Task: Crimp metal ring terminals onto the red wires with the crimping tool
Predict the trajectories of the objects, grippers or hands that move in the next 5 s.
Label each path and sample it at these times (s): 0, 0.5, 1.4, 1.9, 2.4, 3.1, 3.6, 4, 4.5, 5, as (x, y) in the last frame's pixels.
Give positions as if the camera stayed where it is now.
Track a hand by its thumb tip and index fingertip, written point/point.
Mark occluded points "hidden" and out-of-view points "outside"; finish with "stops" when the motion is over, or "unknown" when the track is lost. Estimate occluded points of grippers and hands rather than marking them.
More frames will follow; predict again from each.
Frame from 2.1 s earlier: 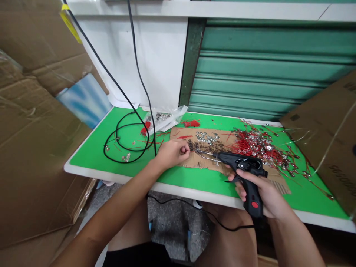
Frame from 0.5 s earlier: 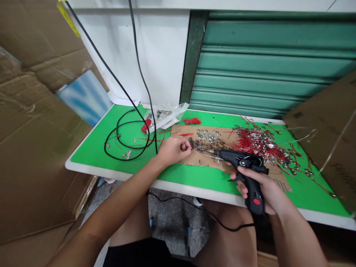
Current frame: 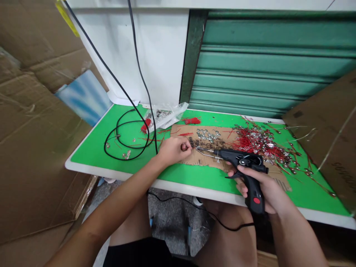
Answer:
black soldering gun: (246, 165) (247, 167) (290, 169) (296, 170) (297, 169) (299, 171) (297, 170) stops
thin red wire: (189, 148) (188, 148) (189, 147) (188, 147) (188, 146) (230, 132) hidden hidden hidden hidden
small metal terminal: (195, 148) (195, 148) (195, 149) (194, 149) (195, 148) (244, 133) hidden hidden hidden hidden
small metal terminal: hidden hidden hidden hidden hidden hidden hidden (213, 140) (205, 138) (200, 147)
left hand: (188, 150)/(188, 151) (188, 149)/(188, 150) (188, 149)/(188, 150) (188, 150)/(188, 150) (188, 149)/(189, 150) (222, 133)/(222, 140) (208, 140)/(209, 139) (211, 140)/(206, 141) (204, 134)/(201, 134) (197, 145)/(196, 146)
right hand: (234, 166)/(230, 171) (235, 166)/(229, 170) (293, 167)/(274, 160) (298, 172)/(282, 164) (302, 175)/(287, 160) (306, 176)/(292, 161) (303, 175)/(288, 160) stops

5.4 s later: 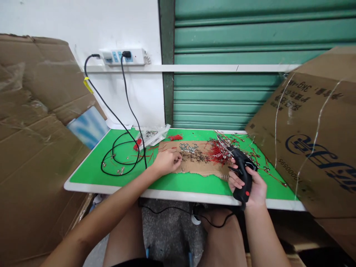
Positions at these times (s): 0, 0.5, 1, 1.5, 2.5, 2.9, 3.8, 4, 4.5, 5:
black soldering gun: (243, 165) (243, 165) (239, 163) (238, 163) (235, 163) (234, 163) (215, 166) (215, 167) (212, 167) (211, 166)
thin red wire: hidden hidden hidden (168, 142) (171, 156) (171, 157) (171, 158) stops
left hand: (179, 160)/(180, 159) (182, 159)/(181, 159) (168, 149)/(167, 151) (169, 145)/(168, 145) (171, 159)/(173, 159) (171, 159)/(173, 160) stops
right hand: (245, 167)/(238, 159) (244, 168)/(237, 160) (242, 166)/(236, 160) (240, 165)/(231, 161) (236, 164)/(227, 160) (235, 164)/(227, 161) (209, 166)/(206, 173) (208, 167)/(205, 176) (205, 168)/(203, 175) (204, 168)/(202, 176)

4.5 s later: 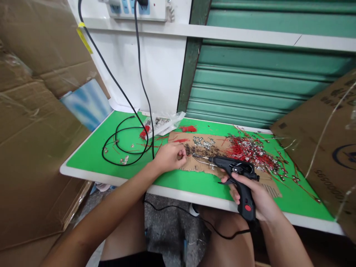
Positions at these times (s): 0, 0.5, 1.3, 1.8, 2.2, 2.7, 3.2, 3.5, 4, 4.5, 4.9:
black soldering gun: (239, 172) (238, 171) (239, 172) (238, 172) (238, 172) (239, 172) (241, 174) (241, 174) (259, 173) (269, 172) (271, 173)
right hand: (230, 172)/(223, 179) (230, 173)/(222, 180) (227, 173)/(223, 180) (228, 172)/(225, 182) (228, 172)/(223, 180) (227, 172)/(223, 180) (228, 173)/(224, 179) (228, 173)/(223, 180) (253, 170)/(242, 166) (271, 175)/(256, 164) (274, 176)/(259, 166)

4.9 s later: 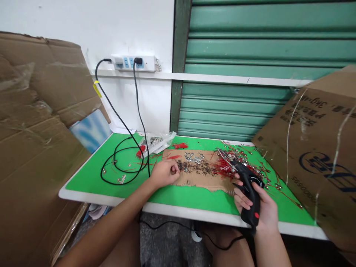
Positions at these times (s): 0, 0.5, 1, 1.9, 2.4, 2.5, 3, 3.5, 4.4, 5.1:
black soldering gun: (248, 181) (250, 183) (250, 183) (258, 185) stops
thin red wire: (177, 171) (176, 171) (176, 170) (200, 152) hidden hidden hidden hidden hidden hidden
small metal terminal: hidden hidden hidden hidden hidden hidden hidden (195, 158) (188, 163) (186, 167)
left hand: (177, 172)/(176, 173) (176, 173)/(176, 172) (177, 172)/(177, 172) (196, 153)/(198, 157) unknown
right hand: (250, 184)/(239, 175) (252, 185)/(242, 176) (253, 185)/(244, 175) (264, 190)/(253, 177) (261, 189)/(249, 178) (261, 188)/(250, 178) (263, 189)/(250, 178) (263, 189)/(251, 178) (263, 189)/(253, 180) (263, 190)/(249, 180)

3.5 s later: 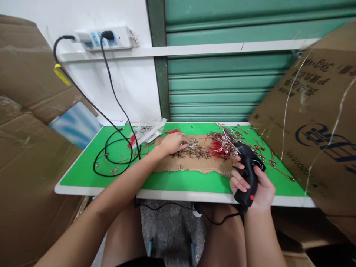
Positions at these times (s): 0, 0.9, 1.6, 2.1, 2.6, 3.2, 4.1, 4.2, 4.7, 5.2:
black soldering gun: (249, 163) (249, 163) (249, 162) (248, 161) (248, 161) (248, 162) (242, 161) (239, 161) (216, 161) (213, 162)
thin red wire: hidden hidden hidden hidden hidden hidden (162, 140) (163, 143) (169, 153) (169, 153)
small metal terminal: (189, 143) (182, 149) (179, 153) (180, 152) (179, 152) (182, 152) (179, 153) stops
left hand: (187, 145)/(188, 145) (179, 151)/(181, 151) (176, 154)/(178, 153) (178, 153)/(180, 153) (176, 153)/(179, 153) (180, 152)/(180, 151) (162, 143)/(162, 143) (164, 146)/(165, 146) (168, 154)/(173, 154) (168, 154)/(171, 155)
right hand: (255, 167)/(244, 157) (255, 167)/(245, 159) (254, 167)/(241, 159) (253, 167)/(242, 158) (253, 168)/(244, 157) (252, 166)/(241, 158) (244, 165)/(235, 159) (239, 163)/(231, 159) (211, 162)/(208, 165) (207, 163)/(205, 168)

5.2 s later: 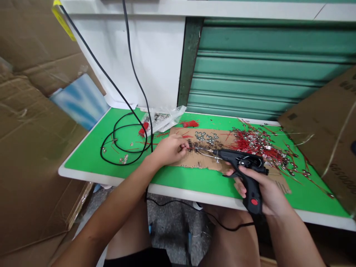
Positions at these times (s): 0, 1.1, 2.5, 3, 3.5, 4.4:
black soldering gun: (245, 166) (243, 166) (247, 166) (257, 168) (267, 169) (246, 167)
right hand: (237, 167)/(231, 171) (233, 167)/(231, 176) (233, 166)/(227, 173) (249, 166)/(237, 165) (262, 167)/(248, 160) (235, 166)/(228, 173)

